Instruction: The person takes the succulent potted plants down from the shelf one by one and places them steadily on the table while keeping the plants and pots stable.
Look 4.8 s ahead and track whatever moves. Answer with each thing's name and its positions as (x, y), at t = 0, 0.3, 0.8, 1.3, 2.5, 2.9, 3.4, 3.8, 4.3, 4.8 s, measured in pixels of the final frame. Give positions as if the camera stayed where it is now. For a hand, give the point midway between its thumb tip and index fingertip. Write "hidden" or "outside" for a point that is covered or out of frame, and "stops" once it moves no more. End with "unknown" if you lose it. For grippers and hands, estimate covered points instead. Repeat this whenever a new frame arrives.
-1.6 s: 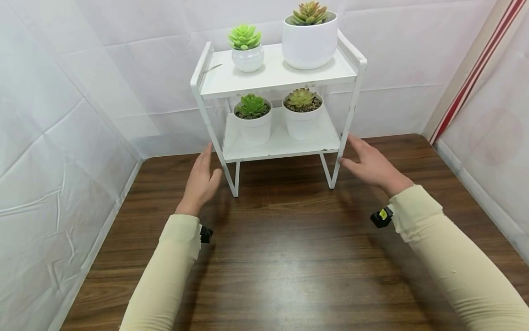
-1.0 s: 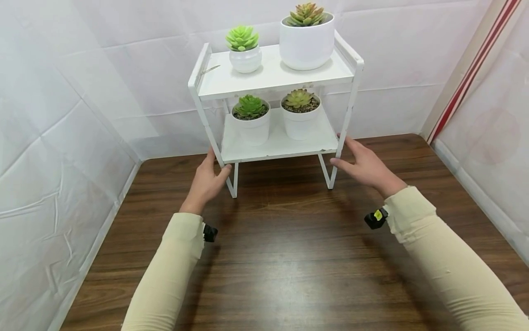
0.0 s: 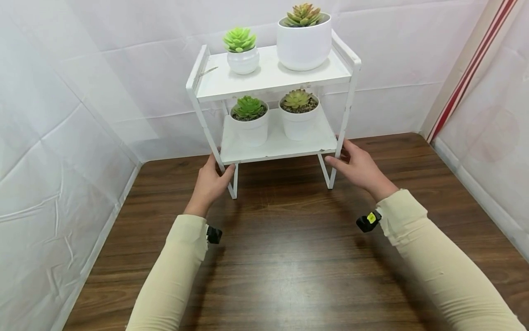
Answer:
right hand: (328, 147) (329, 147) (328, 149) (330, 150) (337, 156) (334, 157) (331, 154) (327, 150) (319, 144) (316, 139)

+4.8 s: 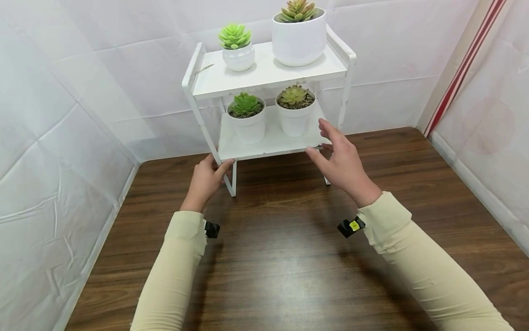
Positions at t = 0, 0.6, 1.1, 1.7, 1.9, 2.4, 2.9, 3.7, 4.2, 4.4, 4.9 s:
right hand: (313, 135) (311, 127) (307, 125) (307, 120) (308, 117) (309, 112) (308, 110) (305, 107) (301, 106) stops

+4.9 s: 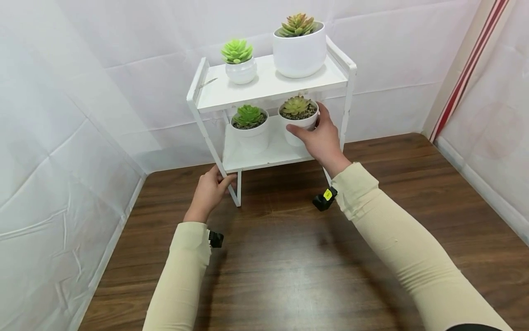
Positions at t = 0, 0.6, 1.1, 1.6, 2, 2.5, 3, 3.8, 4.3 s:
white tapered pot with pale yellow-green succulent: (298, 120) (298, 125) (298, 130) (298, 133) (298, 135) (298, 135) (298, 136) (303, 140) (307, 143)
right hand: (301, 114) (303, 117) (302, 121) (302, 125) (303, 128) (302, 127) (299, 128) (305, 132) (308, 136)

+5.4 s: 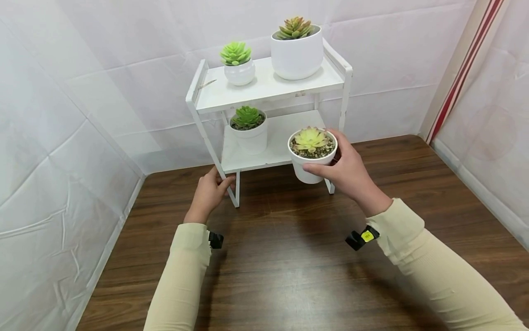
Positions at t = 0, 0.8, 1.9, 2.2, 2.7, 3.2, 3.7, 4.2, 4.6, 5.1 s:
white tapered pot with pale yellow-green succulent: (312, 155) (323, 163) (337, 169) (341, 169) (347, 169) (356, 167) (362, 164) stops
right hand: (313, 148) (325, 155) (338, 161) (342, 162) (348, 161) (357, 159) (363, 157) stops

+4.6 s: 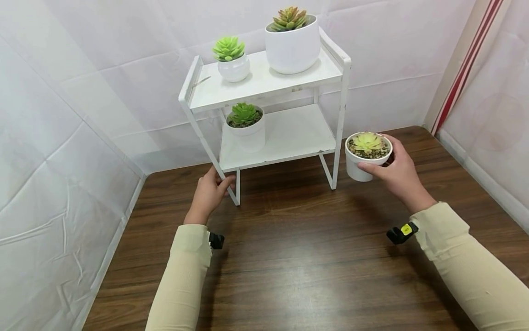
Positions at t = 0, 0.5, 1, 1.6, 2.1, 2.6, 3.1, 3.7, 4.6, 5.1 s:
white tapered pot with pale yellow-green succulent: (367, 156) (364, 158) (362, 161) (357, 165) (357, 167) (357, 169) stops
left hand: (237, 173) (237, 173) (237, 173) (237, 173) (237, 174) (237, 174) (237, 171) (234, 163) stops
right hand: (366, 150) (365, 152) (366, 154) (360, 160) (360, 161) (360, 163) (360, 165) (360, 166) (366, 165) (369, 161)

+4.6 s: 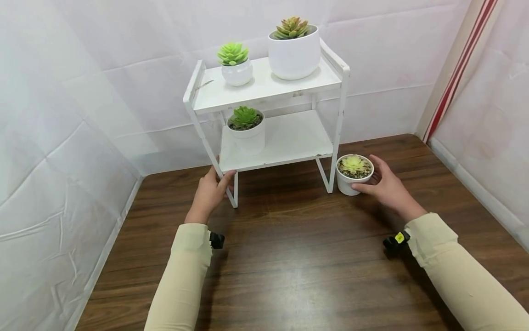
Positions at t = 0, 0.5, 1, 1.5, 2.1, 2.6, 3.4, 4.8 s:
right hand: (361, 169) (365, 166) (363, 164) (358, 163) (344, 161) (331, 158) (318, 150) (301, 139)

